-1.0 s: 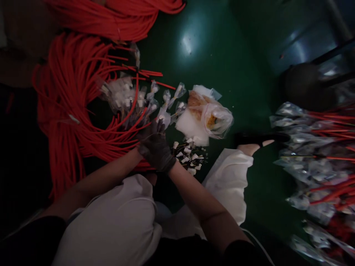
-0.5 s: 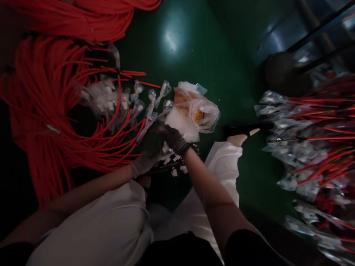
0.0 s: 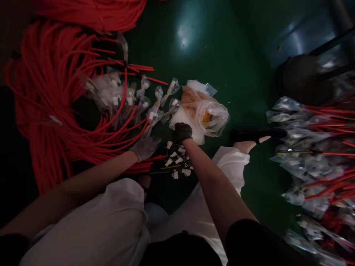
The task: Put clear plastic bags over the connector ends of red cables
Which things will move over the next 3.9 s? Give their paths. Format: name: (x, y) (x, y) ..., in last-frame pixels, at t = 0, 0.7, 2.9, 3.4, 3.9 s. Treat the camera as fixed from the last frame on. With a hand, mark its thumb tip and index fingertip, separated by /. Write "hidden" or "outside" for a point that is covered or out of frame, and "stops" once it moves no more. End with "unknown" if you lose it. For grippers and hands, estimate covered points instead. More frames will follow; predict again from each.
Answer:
red cable with white connectors: hidden (174, 129) hidden (166, 151) (163, 130)
small clear plastic bag: (179, 122) (191, 141) hidden (172, 144) (166, 123)
left hand: (154, 145)/(158, 141) (186, 139)/(184, 134) unknown
right hand: (176, 130)/(175, 130) (193, 153)/(189, 149) unknown

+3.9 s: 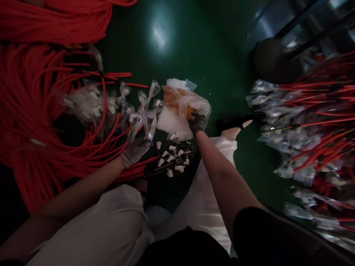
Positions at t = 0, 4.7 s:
red cable with white connectors: (148, 132) (149, 118)
small clear plastic bag: (149, 124) (152, 112)
left hand: (153, 141)/(151, 146) (157, 162)/(154, 160)
right hand: (186, 118)/(187, 117) (201, 139)/(198, 142)

